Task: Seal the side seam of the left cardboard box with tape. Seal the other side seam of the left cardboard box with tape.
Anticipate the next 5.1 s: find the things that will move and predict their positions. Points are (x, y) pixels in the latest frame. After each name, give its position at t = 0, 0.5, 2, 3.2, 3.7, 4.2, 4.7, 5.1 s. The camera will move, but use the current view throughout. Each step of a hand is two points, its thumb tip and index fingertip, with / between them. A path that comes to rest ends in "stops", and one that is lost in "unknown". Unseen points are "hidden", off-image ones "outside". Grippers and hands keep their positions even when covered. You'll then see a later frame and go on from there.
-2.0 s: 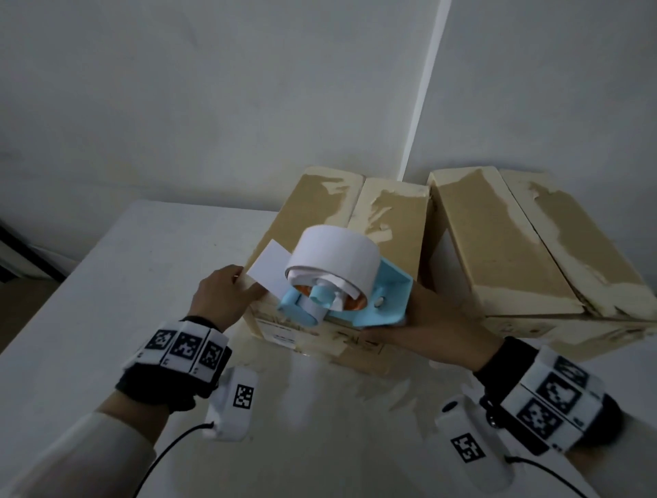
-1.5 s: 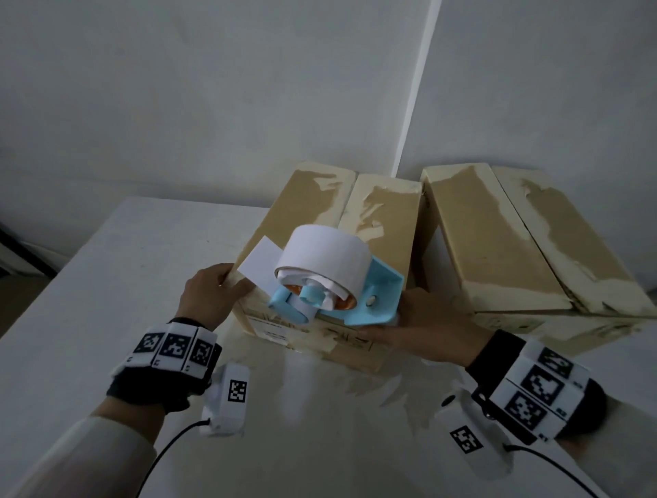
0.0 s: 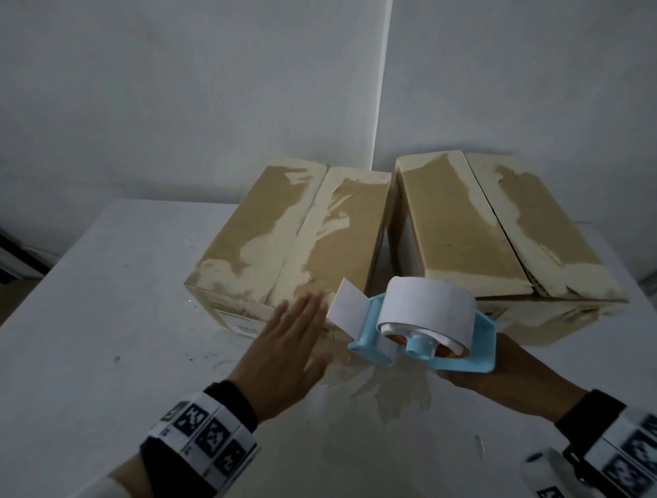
light blue tape dispenser with tape roll: (419, 329) (434, 326) (439, 325) (447, 414) (408, 397) stops
right hand: (431, 376)/(435, 355) (443, 373)/(443, 352) (454, 373)/(461, 382) (535, 492)/(500, 426) (504, 406)/(469, 368) (297, 313)/(317, 304) (286, 301)/(302, 307) (282, 307)/(293, 296)

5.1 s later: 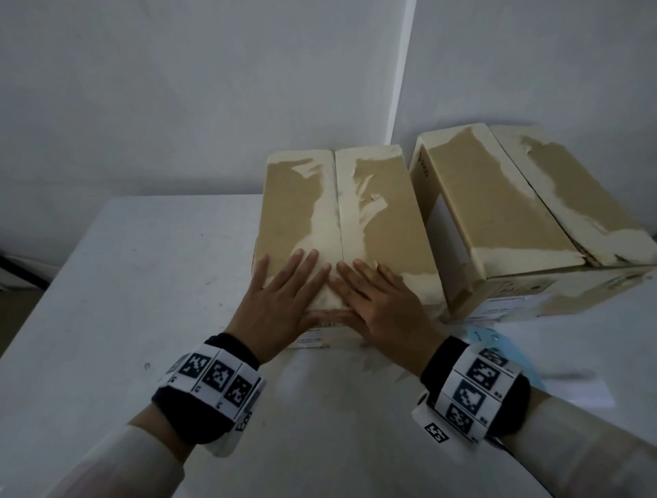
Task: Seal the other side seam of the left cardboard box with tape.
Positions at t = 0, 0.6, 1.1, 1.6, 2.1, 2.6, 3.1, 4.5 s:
cardboard box with torn patches: (342, 241) (342, 228) (344, 223) (345, 222) (344, 219) (346, 219) (301, 236) (302, 253)
left hand: (325, 300)/(314, 280) (272, 293)/(264, 258) (261, 293)/(265, 278) (271, 286)/(262, 280) (270, 278)/(256, 276) (275, 284)/(267, 251) (236, 259)/(208, 234) (189, 250)/(176, 253)
right hand: (335, 299)/(335, 286) (420, 294)/(423, 264) (426, 286)/(416, 273) (430, 278)/(424, 260) (424, 262)/(425, 262) (420, 248)/(416, 227) (331, 341)/(319, 324) (375, 307)/(396, 303)

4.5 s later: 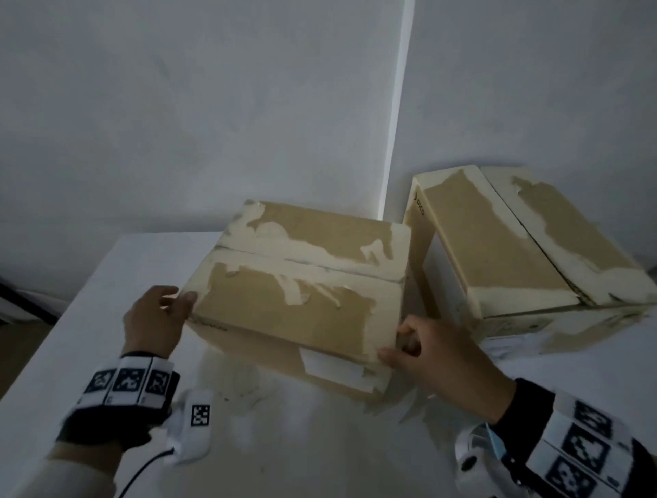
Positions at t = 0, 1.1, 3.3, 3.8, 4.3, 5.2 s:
cardboard box with torn patches: (303, 293) (302, 290) (344, 307) (339, 298) stops
light blue tape dispenser with tape roll: (493, 444) (493, 444) (438, 290) (460, 263) (461, 270) (467, 274)
left hand: (195, 290)/(181, 293) (274, 289)/(235, 270) (304, 324)/(263, 284) (335, 267)/(370, 294) (333, 272)/(373, 304) (334, 284)/(346, 301)
right hand: (374, 347)/(396, 343) (366, 281)/(400, 247) (430, 340)/(432, 325) (446, 340)/(468, 345) (455, 347)/(461, 348) (443, 339)/(458, 342)

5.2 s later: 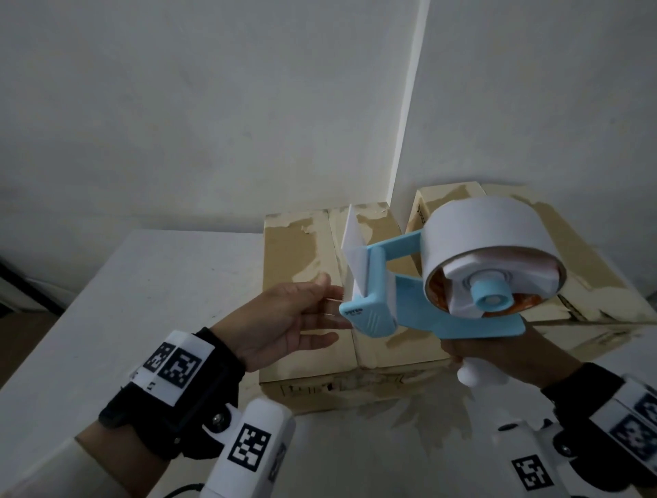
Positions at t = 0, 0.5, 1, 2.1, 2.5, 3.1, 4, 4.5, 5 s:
light blue tape dispenser with tape roll: (459, 279) (417, 317) (388, 327) (371, 338) (367, 342) (368, 340) (364, 332) (365, 335) (343, 315)
left hand: (335, 283)/(345, 299) (312, 346)/(322, 366) (272, 359)/(275, 370) (248, 371)/(254, 380) (252, 371)/(256, 384) (256, 386)/(256, 398) (259, 376)/(260, 387) (276, 361)/(267, 350) (266, 332)/(263, 320)
right hand: (435, 341)/(447, 343) (444, 350)/(417, 294) (482, 406)/(434, 313) (408, 390)/(387, 343) (402, 394)/(383, 345) (403, 392)/(378, 340) (401, 376)/(385, 341) (408, 374)/(389, 342) (384, 367)/(371, 330)

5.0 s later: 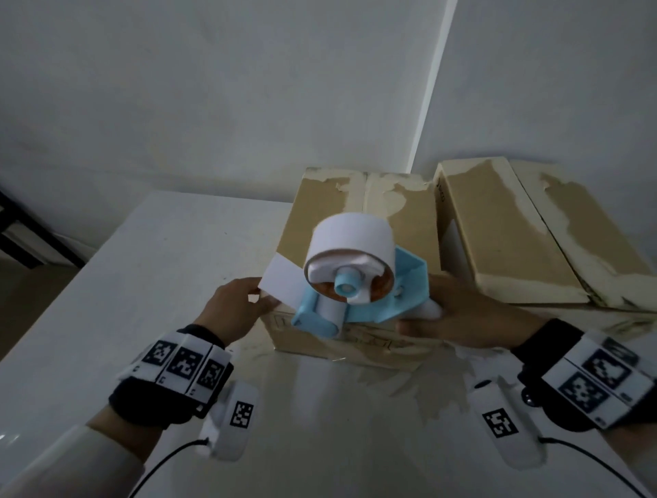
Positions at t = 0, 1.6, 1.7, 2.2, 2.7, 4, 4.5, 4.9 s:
cardboard box with torn patches: (354, 259) (353, 256) (354, 258) (356, 259) (355, 262) (357, 262) (351, 256) (342, 249)
light blue tape dispenser with tape roll: (349, 279) (331, 282) (332, 282) (418, 308) (510, 324) (512, 324) (497, 335) (474, 323)
left hand: (273, 293)/(271, 282) (285, 303)/(256, 277) (266, 313)/(254, 289) (293, 256)/(275, 255) (287, 257)/(269, 255) (287, 256)/(270, 250) (283, 245)/(266, 231) (355, 286)/(338, 249)
right hand: (386, 331)/(377, 297) (376, 321)/(361, 293) (384, 324)/(364, 294) (461, 346)/(445, 332) (538, 384)/(553, 393) (554, 391)/(550, 385) (528, 392)/(511, 379) (490, 372)/(493, 368)

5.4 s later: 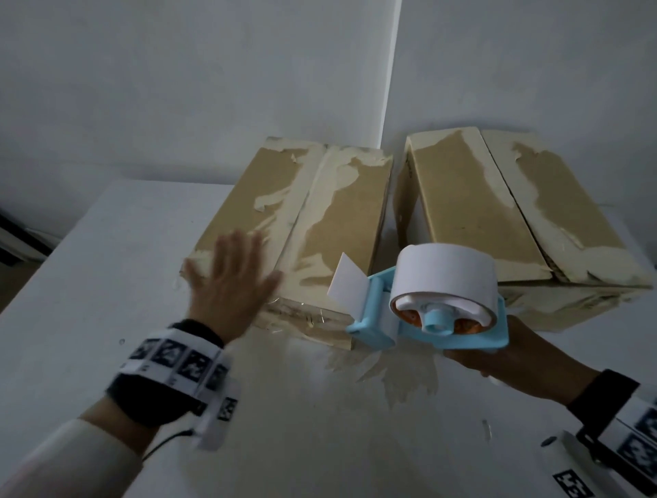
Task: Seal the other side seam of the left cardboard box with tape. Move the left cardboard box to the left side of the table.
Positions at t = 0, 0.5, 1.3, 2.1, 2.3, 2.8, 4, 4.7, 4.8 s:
light blue tape dispenser with tape roll: (431, 303) (422, 302) (453, 308) (444, 357) (464, 365) (420, 397) stops
left hand: (284, 269)/(247, 228) (318, 277)/(285, 228) (325, 280)/(305, 232) (342, 289)/(308, 231) (343, 289)/(309, 231) (339, 288)/(308, 233) (238, 272)/(220, 233) (287, 296)/(289, 281) (286, 303)/(290, 278)
right hand: (442, 349)/(453, 357) (429, 351)/(438, 351) (462, 365)/(470, 357) (474, 401)/(476, 381) (503, 407)/(514, 393) (517, 444)/(475, 379) (373, 286)/(398, 252) (300, 296)/(317, 283) (301, 295)/(318, 284)

